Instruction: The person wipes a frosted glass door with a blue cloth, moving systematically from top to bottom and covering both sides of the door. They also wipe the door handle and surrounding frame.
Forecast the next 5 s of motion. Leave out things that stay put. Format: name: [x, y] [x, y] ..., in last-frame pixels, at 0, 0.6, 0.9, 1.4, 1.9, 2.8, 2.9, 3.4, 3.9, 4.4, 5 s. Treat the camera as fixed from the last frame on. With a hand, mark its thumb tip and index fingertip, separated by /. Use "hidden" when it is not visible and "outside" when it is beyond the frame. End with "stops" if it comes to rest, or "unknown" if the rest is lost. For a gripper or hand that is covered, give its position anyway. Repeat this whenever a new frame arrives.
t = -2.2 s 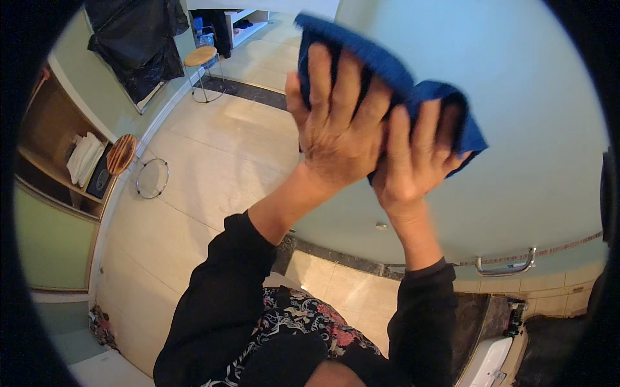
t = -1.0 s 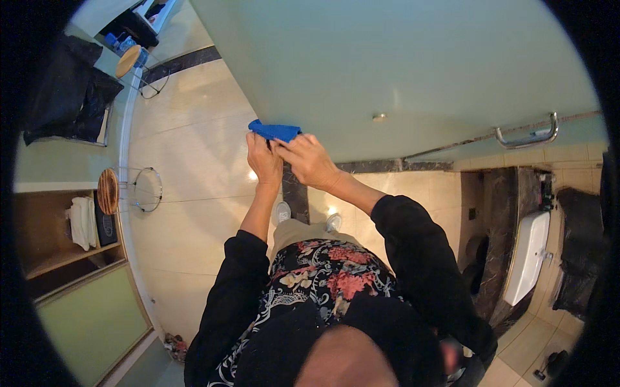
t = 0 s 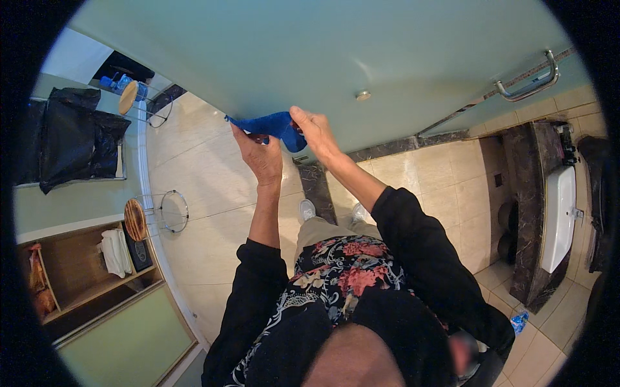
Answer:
blue cloth: [271, 126] [272, 118] [264, 91] [262, 93] [365, 52] hidden hidden [489, 52] [505, 92] [564, 94] [527, 77]
left hand: [273, 130]/[235, 115] [267, 126]/[221, 119] [238, 99]/[200, 95] [246, 91]/[241, 81] [350, 48]/[360, 33] [509, 0]/[527, 1] [517, 15]/[533, 17] [470, 22]/[492, 23] outside outside outside
right hand: [293, 110]/[293, 128] [305, 104]/[308, 107] [318, 65]/[308, 73] [285, 78]/[286, 81] [408, 45]/[403, 42] unknown

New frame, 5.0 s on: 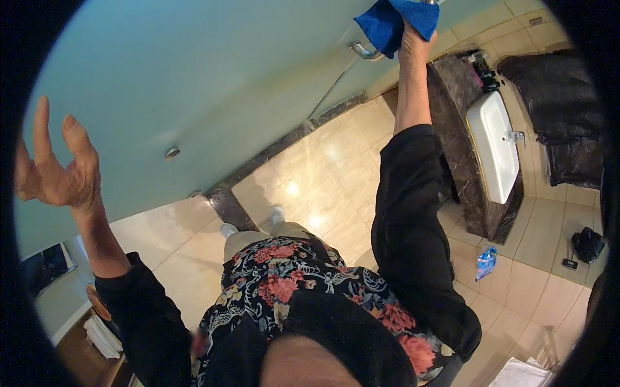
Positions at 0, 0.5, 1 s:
blue cloth: [392, 21] [433, 105] [449, 197]
frosted glass door: [199, 73] [204, 93] [312, 47]
left hand: [64, 112]/[48, 100] [88, 154]/[69, 136] unknown
right hand: [420, 7]/[415, 5] [440, 93]/[445, 91] [458, 196]/[463, 192]

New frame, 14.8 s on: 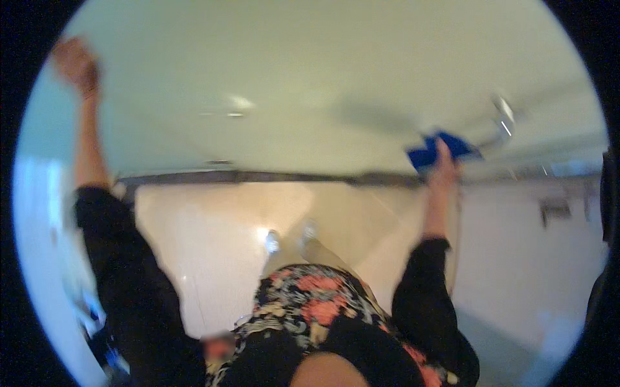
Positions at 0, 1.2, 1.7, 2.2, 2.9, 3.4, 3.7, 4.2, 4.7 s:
blue cloth: [436, 153] [429, 126] [459, 117] [462, 114] [436, 138] [476, 125] [471, 131] [432, 141] [479, 130]
right hand: [441, 141]/[447, 140] [430, 118]/[431, 119] [484, 99]/[470, 95] [478, 93]/[475, 91] [436, 133]/[440, 129] [503, 104]/[493, 100] [480, 114]/[480, 117] [429, 135]/[432, 134] [495, 115]/[490, 114]

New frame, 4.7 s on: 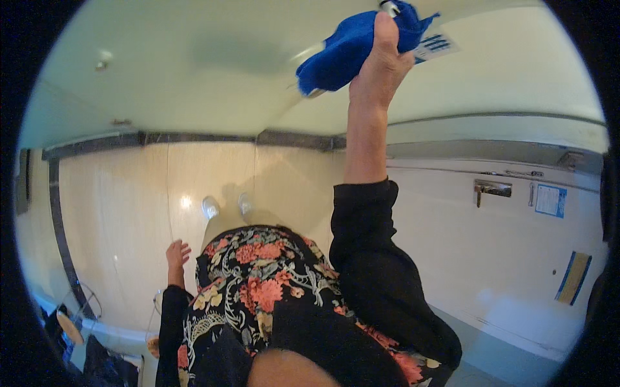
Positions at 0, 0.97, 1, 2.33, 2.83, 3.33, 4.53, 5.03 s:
blue cloth: [356, 48] [349, 60] [354, 54] [315, 90] [240, 144] [193, 146] [207, 50] [156, 93]
left hand: [179, 240]/[181, 241] [182, 246]/[184, 246] [182, 246]/[184, 245] [184, 215]/[188, 213] [238, 155]/[253, 145] [216, 125]/[217, 118] [229, 46]/[217, 41] [150, 73]/[145, 77]
right hand: [382, 24]/[378, 28] [393, 42]/[371, 33] [411, 36]/[383, 24] [311, 85]/[316, 83] [256, 203]/[245, 161] [369, 61]/[360, 57] [347, 55]/[344, 68] [361, 63]/[359, 69]

